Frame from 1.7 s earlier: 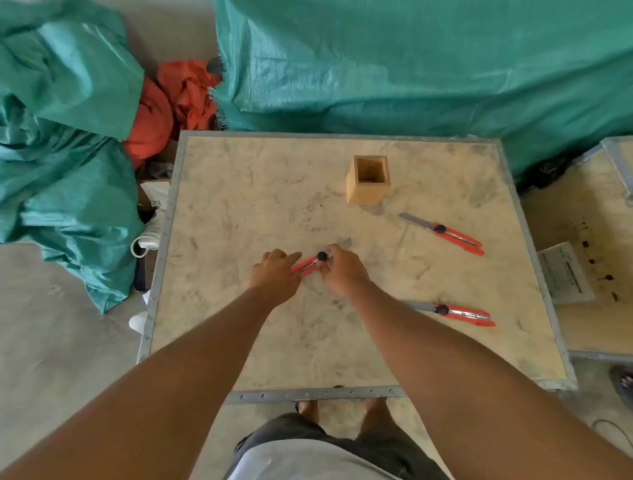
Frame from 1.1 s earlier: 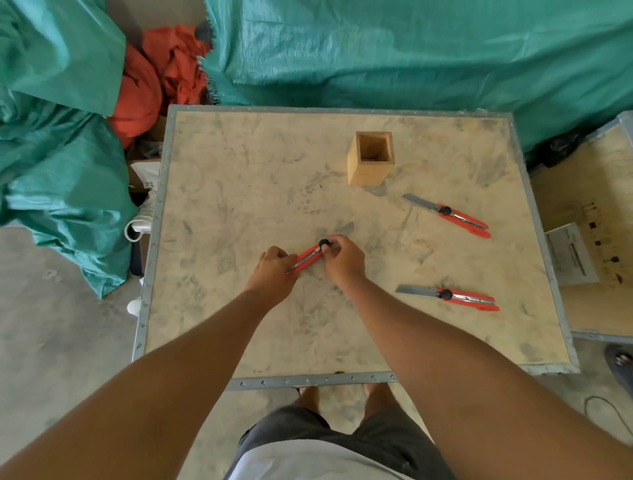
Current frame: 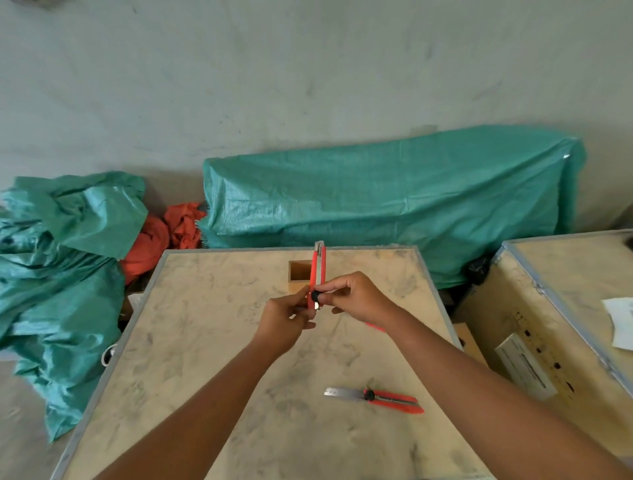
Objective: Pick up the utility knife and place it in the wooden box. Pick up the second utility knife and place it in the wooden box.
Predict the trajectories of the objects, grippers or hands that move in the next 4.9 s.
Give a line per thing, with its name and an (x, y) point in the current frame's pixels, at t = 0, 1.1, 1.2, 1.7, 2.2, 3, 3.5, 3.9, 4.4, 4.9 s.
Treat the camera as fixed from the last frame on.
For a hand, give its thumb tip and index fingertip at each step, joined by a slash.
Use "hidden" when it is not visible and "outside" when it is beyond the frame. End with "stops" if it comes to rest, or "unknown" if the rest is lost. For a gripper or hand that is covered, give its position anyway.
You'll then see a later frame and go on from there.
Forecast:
red utility knife: (318, 275) (314, 248) (313, 247) (307, 230) (306, 249) (307, 265) stops
red utility knife: (386, 399) (386, 399) (386, 399) (386, 399) (386, 399) (386, 399) (386, 399) (386, 399) (393, 402) (374, 368)
left hand: (307, 315)/(311, 288) (310, 290)/(307, 262) (306, 289)/(306, 260) (293, 265)/(297, 240) (297, 273)/(287, 252) (298, 280)/(290, 260) (327, 316)/(315, 297) (349, 398)/(347, 376) (349, 396)/(354, 387) (334, 361)/(331, 338)
right hand: (320, 299)/(314, 288) (311, 271)/(312, 263) (313, 257)/(311, 253) (310, 234)/(307, 223) (309, 253)/(306, 245) (316, 263)/(311, 256) (350, 303)/(345, 297) (378, 392)/(369, 382) (380, 407)/(368, 396) (361, 363)/(355, 353)

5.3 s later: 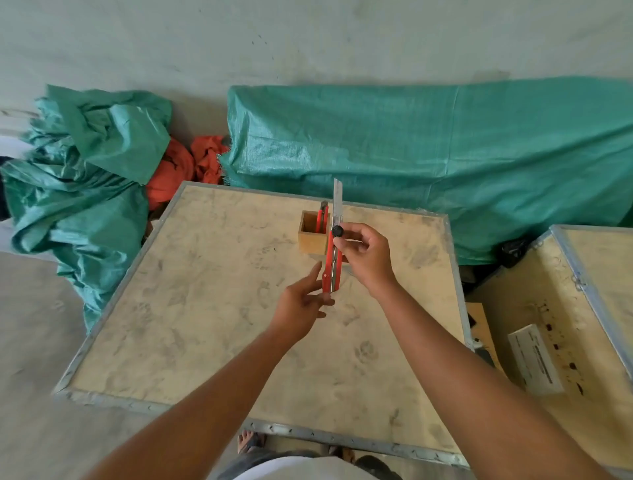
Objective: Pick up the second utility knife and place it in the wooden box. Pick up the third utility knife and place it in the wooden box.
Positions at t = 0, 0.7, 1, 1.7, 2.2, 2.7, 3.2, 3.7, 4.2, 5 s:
red utility knife: (334, 255) (313, 220) (312, 207) (314, 201) (324, 195) (326, 191) (314, 213) stops
red utility knife: (385, 291) (385, 291) (385, 291) (385, 291) (385, 291) (385, 291) (385, 291) (385, 291) (385, 291) (379, 306)
left hand: (324, 298)/(318, 264) (297, 260)/(302, 235) (296, 244)/(302, 220) (300, 241)/(307, 213) (307, 236)/(310, 207) (309, 224)/(299, 196) (308, 232)/(309, 210) (309, 230)/(301, 208) (342, 274)/(341, 260) (357, 281)/(364, 273)
right hand: (338, 243)/(340, 229) (313, 237)/(313, 225) (312, 230)/(307, 210) (308, 222)/(309, 209) (326, 198)/(324, 187) (328, 195)/(326, 188) (320, 216)/(314, 208) (331, 217)/(327, 208) (374, 264)/(368, 257) (378, 292)/(371, 283)

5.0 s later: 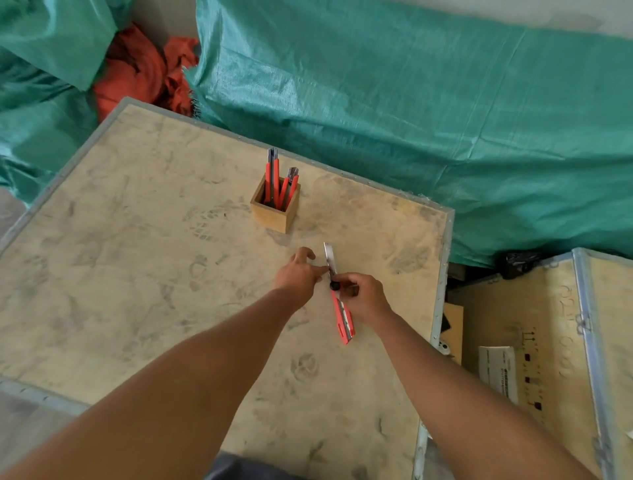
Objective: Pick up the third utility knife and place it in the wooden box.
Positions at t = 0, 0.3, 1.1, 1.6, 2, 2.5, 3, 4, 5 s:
red utility knife: (340, 305) (339, 295) (269, 248) (228, 225) (216, 241) (233, 247) (245, 244) (298, 174) (288, 185)
left hand: (316, 277)/(328, 267) (316, 269)/(330, 256) (227, 302)/(248, 259) (181, 285)/(202, 241) (168, 299)/(191, 258) (194, 314)/(211, 262) (209, 319)/(224, 262) (263, 218)/(275, 185) (272, 204)/(264, 171)
right hand: (338, 297)/(333, 283) (342, 283)/(337, 267) (283, 230)/(286, 213) (216, 236)/(218, 216) (190, 277)/(191, 260) (207, 287)/(215, 262) (220, 282)/(237, 274) (296, 181)/(295, 162) (289, 201)/(290, 181)

